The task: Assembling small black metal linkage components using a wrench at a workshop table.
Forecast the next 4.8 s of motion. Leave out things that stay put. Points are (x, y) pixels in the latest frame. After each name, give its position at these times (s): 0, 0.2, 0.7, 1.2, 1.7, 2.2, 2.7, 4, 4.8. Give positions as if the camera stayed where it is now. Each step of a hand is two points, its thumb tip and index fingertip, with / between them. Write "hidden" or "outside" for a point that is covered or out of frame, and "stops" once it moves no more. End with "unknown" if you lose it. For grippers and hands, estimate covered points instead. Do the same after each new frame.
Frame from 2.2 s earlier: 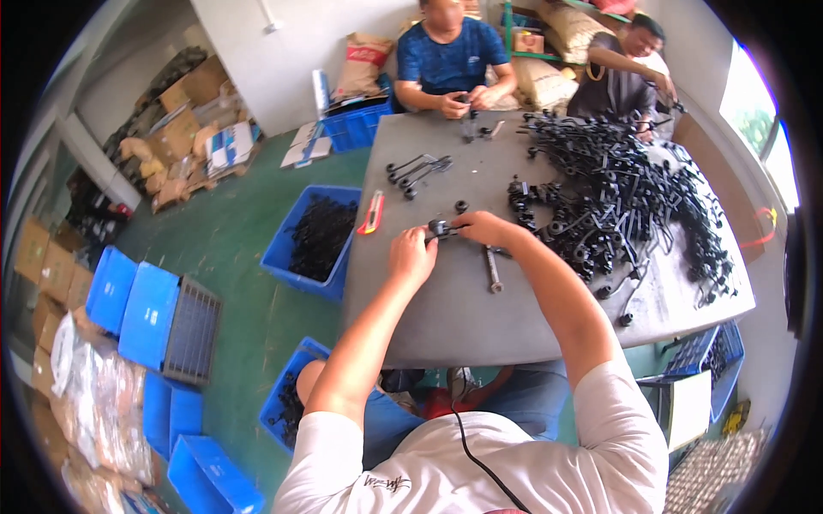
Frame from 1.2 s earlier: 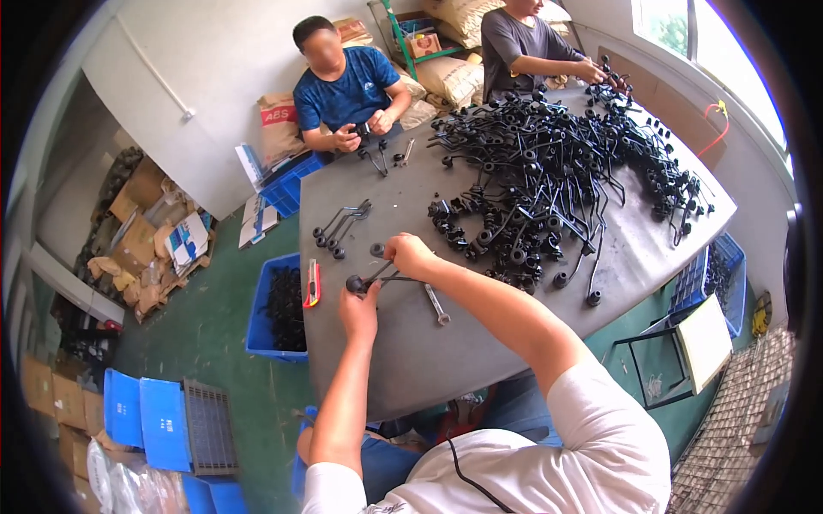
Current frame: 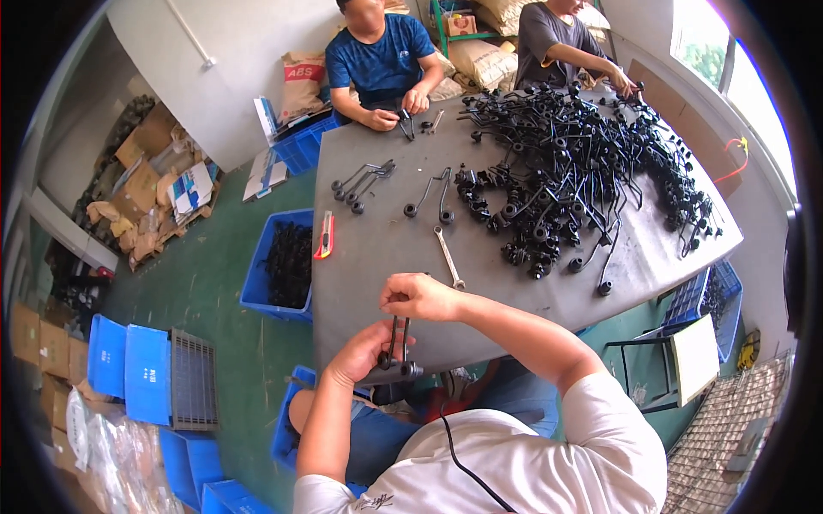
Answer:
black V-shaped wire linkage with round ends: (399, 342) (382, 313) (370, 308) (356, 307) (356, 307) (356, 307) (356, 307) (356, 307) (374, 305)
black bolt and clamp assembly: hidden hidden (458, 230) (421, 300) (422, 303) (433, 299) (440, 299) (450, 296) (433, 290)
left hand: (381, 321)/(400, 322) (379, 326)/(376, 312) (360, 321)/(348, 298) (418, 319)/(410, 289) (424, 309)/(417, 288) (434, 308)/(430, 285) (438, 308)/(433, 286) (440, 308)/(437, 285) (374, 321)/(364, 311)
right hand: (389, 309)/(387, 305) (414, 261)/(410, 256) (454, 240)/(457, 227) (446, 274)/(453, 271) (436, 297)/(444, 295) (451, 295)/(454, 290) (453, 300)/(454, 290) (469, 297)/(462, 275) (445, 292)/(437, 275)

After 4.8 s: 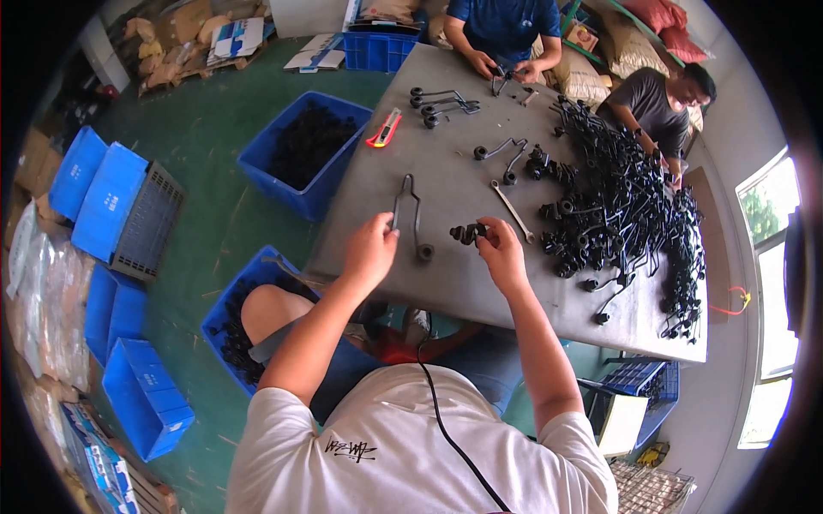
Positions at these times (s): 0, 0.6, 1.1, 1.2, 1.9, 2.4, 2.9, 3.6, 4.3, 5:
black V-shaped wire linkage with round ends: (408, 217) (437, 239) stops
black bolt and clamp assembly: (468, 234) (440, 230) (438, 225) (437, 224) (440, 224) (433, 225) stops
small black clamp piece: hidden (503, 254) (503, 254) (503, 254) (503, 254) (492, 250) (483, 253) (473, 232) (456, 226) hidden
left hand: (397, 233)/(391, 217) (426, 222)/(422, 228) (428, 240)/(423, 222) (425, 240)/(422, 220) (435, 242)/(437, 212) stops
right hand: (478, 242)/(479, 222) (453, 238)/(448, 217) (451, 228)/(445, 209) (450, 227)/(445, 208) (451, 232)/(450, 215) (487, 257)/(496, 243) (483, 258)/(481, 246) (460, 230)/(475, 219) (450, 232)/(452, 221) (445, 224)/(448, 219)

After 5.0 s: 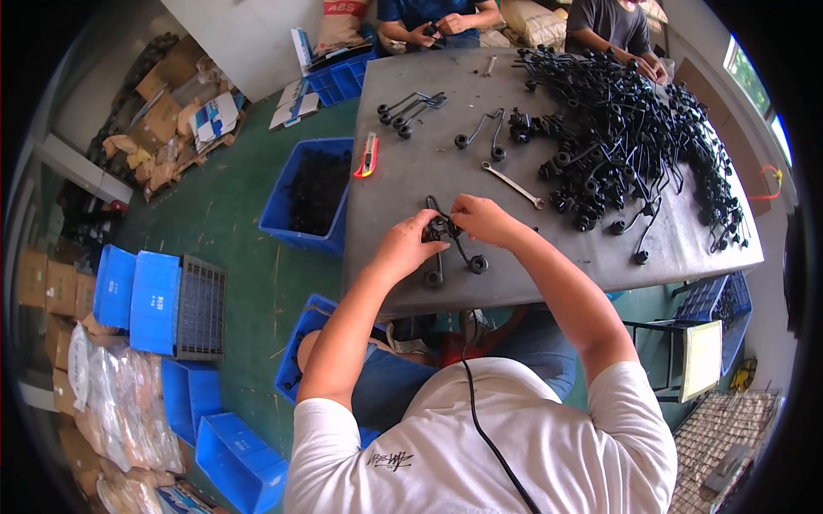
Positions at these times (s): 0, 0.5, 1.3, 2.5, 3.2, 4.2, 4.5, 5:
black V-shaped wire linkage with round ends: (447, 245) (446, 245) (443, 239) (468, 250) (470, 254) (478, 256) (481, 254) (486, 251)
black bolt and clamp assembly: (438, 229) (437, 229) (434, 223) (459, 235) (461, 239) (469, 239) stops
left hand: (443, 246)/(434, 214) (443, 245)/(436, 215) (433, 236)/(418, 233) (454, 243)/(451, 247) (458, 246)/(452, 250) (466, 248)/(457, 249) (466, 249)/(455, 251) (472, 246)/(458, 246)
right hand: (451, 223)/(454, 216) (439, 228)/(447, 221) (515, 234)/(516, 224) (525, 237)/(531, 221) (481, 247)/(480, 235) (486, 244)/(491, 236) (490, 246)/(486, 240) (492, 238)/(497, 239)

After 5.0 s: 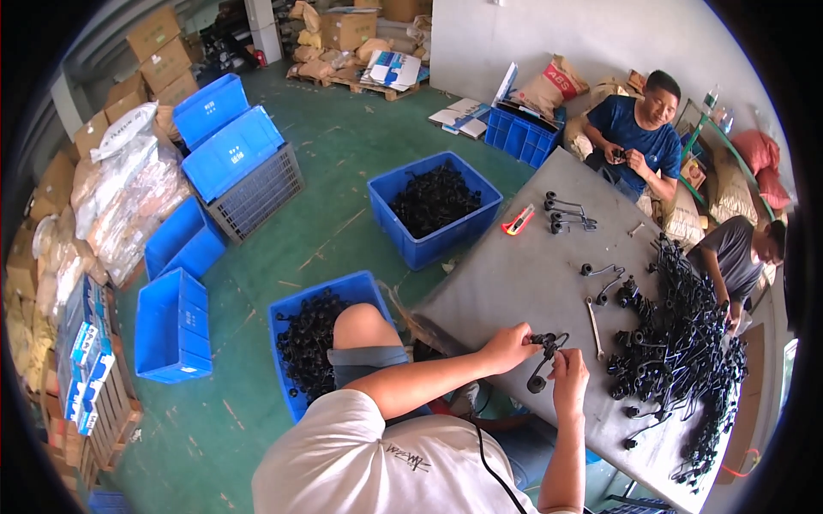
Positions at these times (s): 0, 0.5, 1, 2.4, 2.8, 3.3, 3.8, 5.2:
silver combination wrench: (594, 328) (594, 328) (594, 328) (594, 328) (594, 328) (594, 328) (594, 328) (582, 344)
black V-shaped wire linkage with round ends: (543, 360) (544, 359) (539, 349) (545, 362) (543, 360) (543, 357) (543, 356) (531, 327)
black bolt and clamp assembly: (544, 342) (546, 343) (542, 334) (547, 344) (545, 341) (542, 339) (543, 339) (532, 315)
left hand: (538, 348)/(527, 340) (539, 348)/(530, 340) (538, 339)/(529, 336) (541, 350)/(534, 340) (539, 348)/(531, 339) (536, 347)/(528, 337) (536, 344)/(527, 334) (520, 324)/(516, 302)
right hand: (557, 355)/(559, 358) (562, 353)/(564, 359) (551, 352)/(554, 351) (557, 360)/(559, 365) (561, 355)/(561, 363) (558, 351)/(558, 360) (552, 356)/(550, 368) (572, 343)/(578, 342)

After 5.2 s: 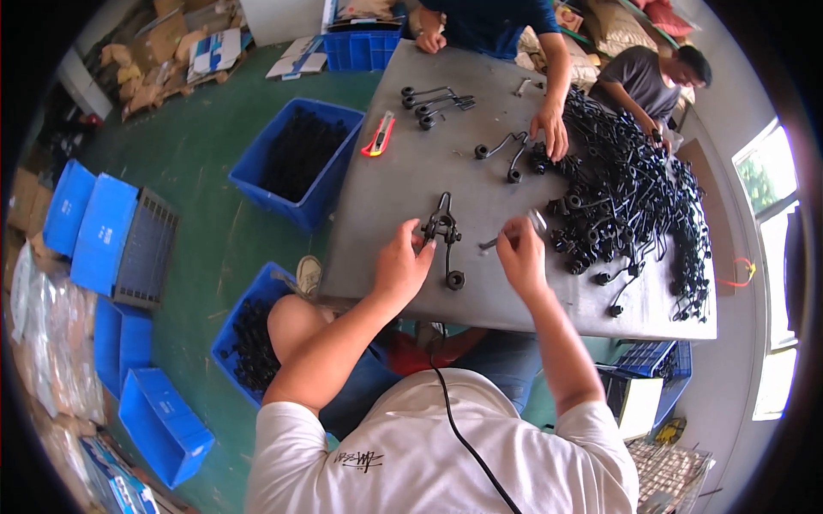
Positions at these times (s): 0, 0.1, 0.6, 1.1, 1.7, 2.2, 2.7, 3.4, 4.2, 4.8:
silver combination wrench: (512, 234) (507, 263) (469, 276) (484, 221) (474, 239) (492, 236) (516, 227) stops
black V-shaped wire linkage with round ends: (445, 242) (445, 240) (443, 243) (376, 244) hidden hidden hidden hidden hidden hidden
black V-shaped wire linkage with round ends: (508, 152) (508, 152) (508, 152) (508, 152) (476, 161) (438, 225) (430, 233) (394, 202) stops
black bolt and clamp assembly: (440, 227) (443, 226) (441, 229) (367, 223) hidden hidden hidden hidden hidden hidden
black bolt and clamp assembly: hidden hidden hidden (535, 164) (535, 164) (535, 164) (526, 157) (467, 275) (473, 266) (473, 259)
left hand: (431, 244)/(415, 223) (433, 243)/(418, 221) (430, 247)/(421, 225) (356, 246)/(342, 222) (234, 334)/(211, 327) (416, 244)/(408, 215) (418, 245)/(412, 234) (458, 266)/(466, 242) (453, 265)/(463, 243) (459, 263)/(465, 239)
right hand: (499, 237)/(505, 233) (494, 261)/(502, 257) (466, 272)/(473, 264) (486, 203)/(490, 213) (470, 187)/(481, 181) (493, 258)/(501, 241) (514, 162)/(529, 160) (481, 267)/(479, 255) (482, 272)/(484, 266) (483, 264)/(486, 253)

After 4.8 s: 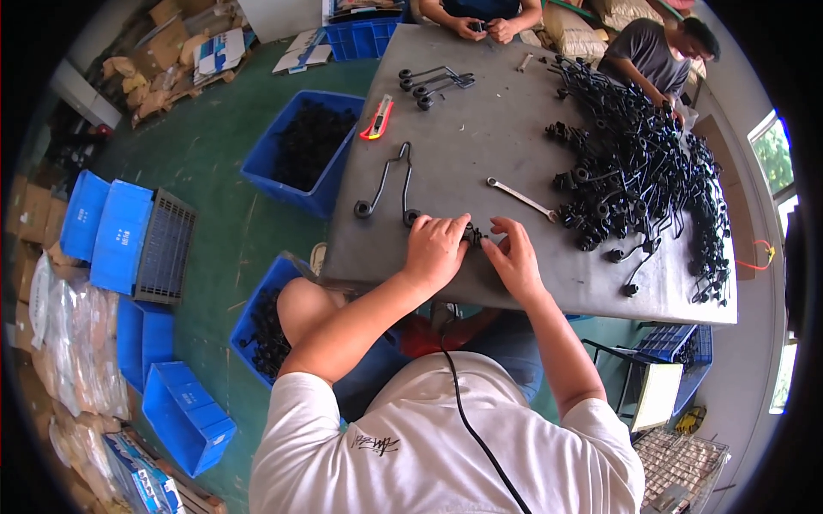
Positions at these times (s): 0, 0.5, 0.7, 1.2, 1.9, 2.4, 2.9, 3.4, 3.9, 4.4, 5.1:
black V-shaped wire linkage with round ends: (392, 182) (392, 182) (392, 182) (392, 182) (404, 189) (446, 230) stops
black bolt and clamp assembly: (472, 235) (470, 234) (471, 235) (468, 237) (468, 228) (434, 217) stops
small black clamp piece: hidden hidden hidden (497, 235) hidden hidden hidden hidden hidden (502, 217) (458, 221)
left hand: (464, 241)/(467, 217) (465, 241)/(466, 216) (464, 240)/(468, 214) (464, 249)/(468, 220) (395, 203)/(385, 189) (434, 242)/(422, 224) (434, 234)/(425, 224) (435, 236)/(422, 217) (437, 234)/(437, 201) stops
right hand: (488, 242)/(491, 231) (490, 240)/(490, 232) (501, 241)/(503, 229) (500, 244)/(501, 223) (485, 232)/(481, 211) (460, 220)/(454, 198) (456, 225)/(449, 203) (454, 223)/(449, 203) (475, 233)/(474, 209) (507, 216)/(506, 209) (462, 220)/(461, 214)

